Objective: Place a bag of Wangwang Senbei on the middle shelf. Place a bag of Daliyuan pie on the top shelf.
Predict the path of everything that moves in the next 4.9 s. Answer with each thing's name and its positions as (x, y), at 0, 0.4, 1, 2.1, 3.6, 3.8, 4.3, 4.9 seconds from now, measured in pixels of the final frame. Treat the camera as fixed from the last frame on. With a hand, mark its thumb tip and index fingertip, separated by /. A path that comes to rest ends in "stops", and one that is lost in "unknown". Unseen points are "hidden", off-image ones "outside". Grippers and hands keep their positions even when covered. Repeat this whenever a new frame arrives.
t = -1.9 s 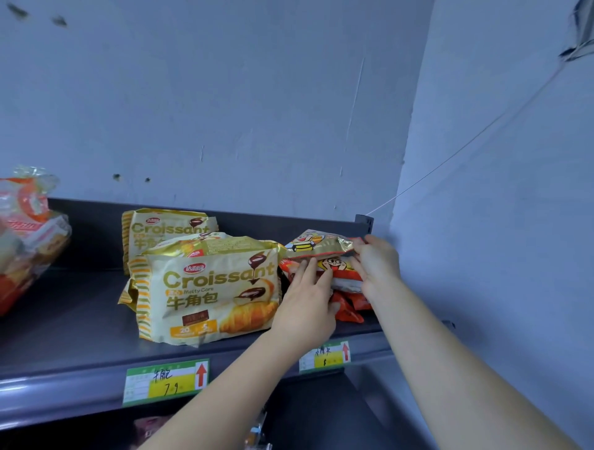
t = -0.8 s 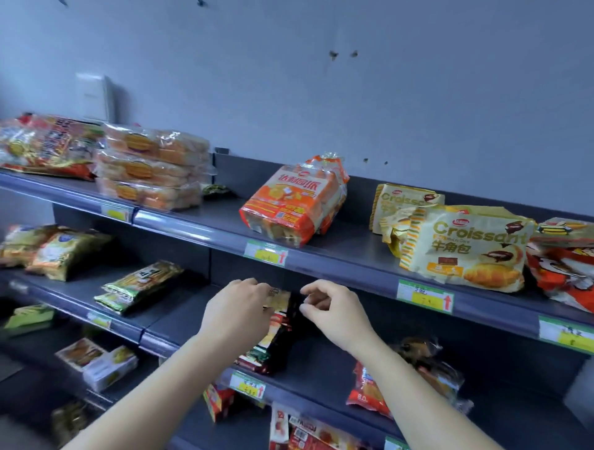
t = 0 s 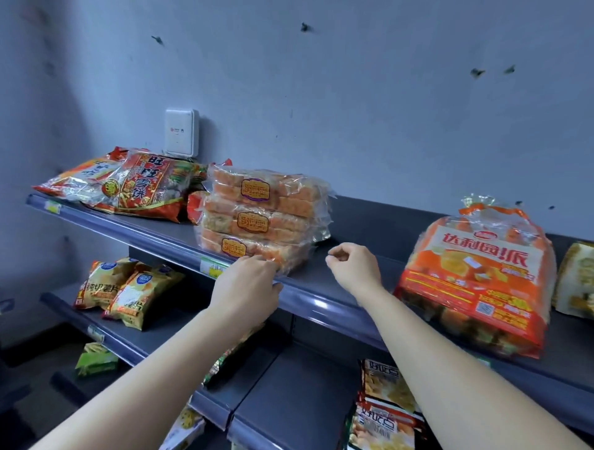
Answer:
yellow and green Wangwang Senbei bag: hidden hidden hidden (248, 190) (196, 320) (201, 320) (196, 331) (196, 322)
left hand: (282, 276)/(277, 265) (282, 258)/(274, 256) (286, 247)/(275, 244) (224, 191)/(245, 208) (150, 326)/(154, 323) (161, 323)/(164, 320) (155, 337)/(162, 331) (129, 277)/(135, 276)
right hand: (330, 257)/(327, 256) (322, 241)/(317, 245) (334, 221)/(334, 221) (260, 215)/(265, 224) (188, 327)/(194, 324) (193, 322)/(200, 321) (184, 339)/(195, 335) (130, 284)/(137, 284)

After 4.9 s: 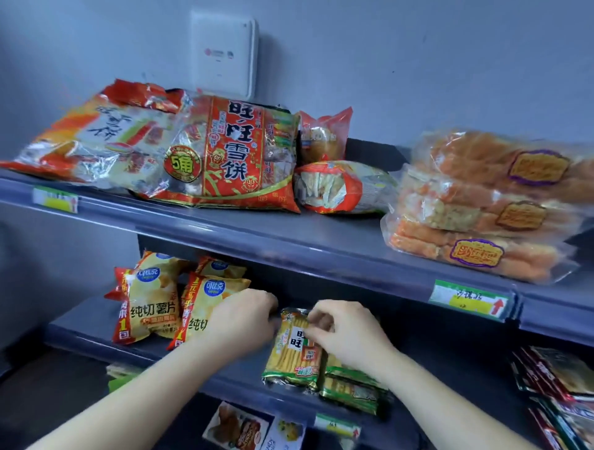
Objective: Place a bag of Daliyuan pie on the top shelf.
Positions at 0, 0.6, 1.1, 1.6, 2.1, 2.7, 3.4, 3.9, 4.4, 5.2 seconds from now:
green Daliyuan pie bag: (343, 187) (336, 182) (341, 162) (342, 126) (355, 115) (541, 143) outside outside outside outside
left hand: (279, 313)/(274, 307) (300, 214)/(292, 209) (307, 201)/(301, 197) (306, 106)/(321, 142) (323, 108)/(310, 104) (520, 121)/(498, 103) outside outside outside outside
right hand: (302, 329)/(308, 326) (336, 185)/(355, 167) (396, 150)/(386, 135) (428, 129)/(431, 96) (475, 120)/(460, 121) outside outside outside outside outside

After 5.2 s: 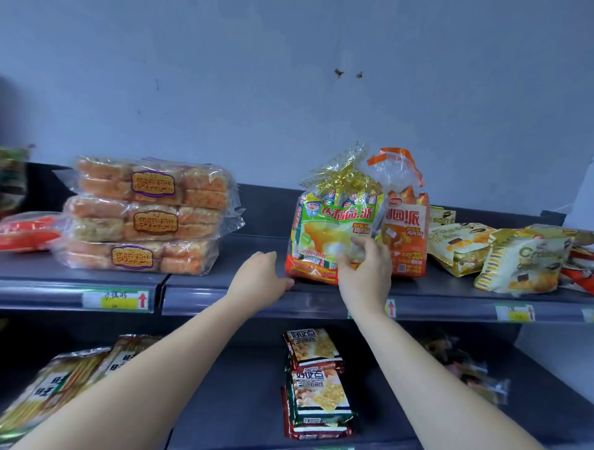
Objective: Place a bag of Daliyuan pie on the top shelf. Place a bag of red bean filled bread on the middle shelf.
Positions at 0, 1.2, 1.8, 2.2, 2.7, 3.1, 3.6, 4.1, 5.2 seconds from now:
pink red bean bread packet: (30, 232) (54, 231) (63, 209) (21, 221) outside outside (113, 406) (271, 421) (440, 395)
left hand: (291, 277)/(273, 256) outside outside outside outside outside (31, 432)/(37, 411) outside/(244, 418) (454, 406)/(432, 385)
right hand: (341, 251)/(351, 237) outside outside outside outside outside outside/(115, 426) outside (462, 404)/(471, 393)

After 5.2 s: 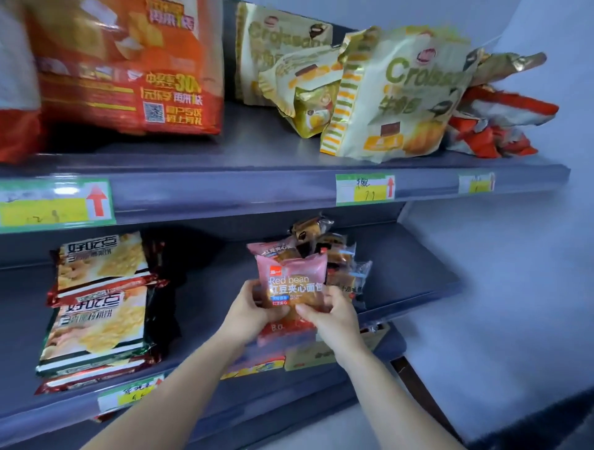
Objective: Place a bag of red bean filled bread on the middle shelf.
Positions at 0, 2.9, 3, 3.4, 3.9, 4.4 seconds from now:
pink red bean bread packet: (292, 290) (279, 261) (277, 261) (280, 270) (280, 278) (283, 274)
right hand: (296, 308)/(312, 293) (285, 272)/(291, 261) (284, 272)/(290, 259) (284, 243)/(298, 218) (280, 239)/(294, 222) (278, 244)/(290, 220)

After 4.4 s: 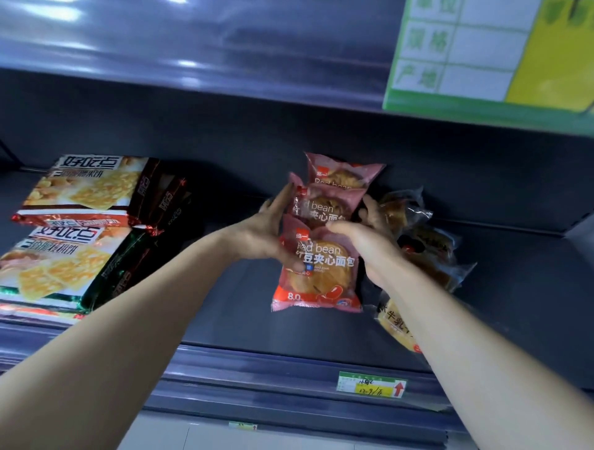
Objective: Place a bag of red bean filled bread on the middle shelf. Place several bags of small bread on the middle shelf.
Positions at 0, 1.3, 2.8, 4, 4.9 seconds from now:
pink red bean bread packet: (318, 266) (324, 251) (325, 238) stops
clear small toast bread packet: (403, 211) (403, 211) (404, 210) (422, 198) (409, 193)
left hand: (307, 273)/(293, 186) (305, 271)/(322, 189) (387, 231)/(402, 221) (393, 195)/(403, 166) (386, 194)/(395, 167)
right hand: (321, 220)/(357, 188) (341, 165)/(352, 172) (411, 199)/(417, 223) (429, 243)/(443, 227) (442, 234)/(455, 225)

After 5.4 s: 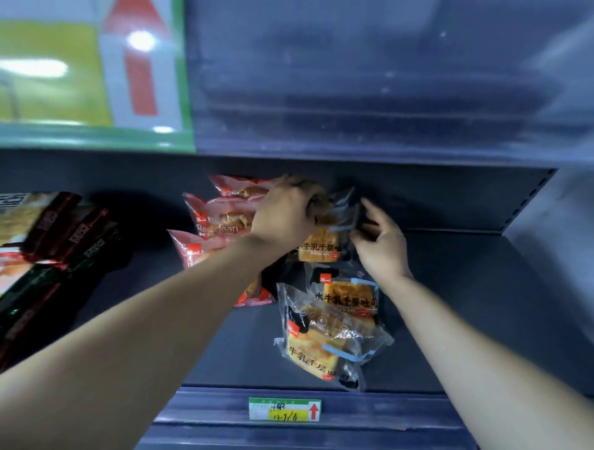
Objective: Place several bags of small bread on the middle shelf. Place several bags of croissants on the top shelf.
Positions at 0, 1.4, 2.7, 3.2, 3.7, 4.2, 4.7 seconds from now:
clear small toast bread packet: (325, 341) (321, 273) (324, 281) (321, 289) (309, 327) stops
clear small toast bread packet: (324, 241) (324, 218) stops
clear small toast bread packet: (336, 206) (319, 199) stops
left hand: (308, 200)/(323, 187) (285, 266)/(291, 252) (305, 295)/(284, 261) (280, 294)/(274, 287) (216, 341)/(220, 320) unknown
right hand: (351, 230)/(361, 199) (342, 241)/(368, 218) (325, 306)/(350, 260) (351, 309)/(372, 282) (349, 360)/(352, 328) unknown

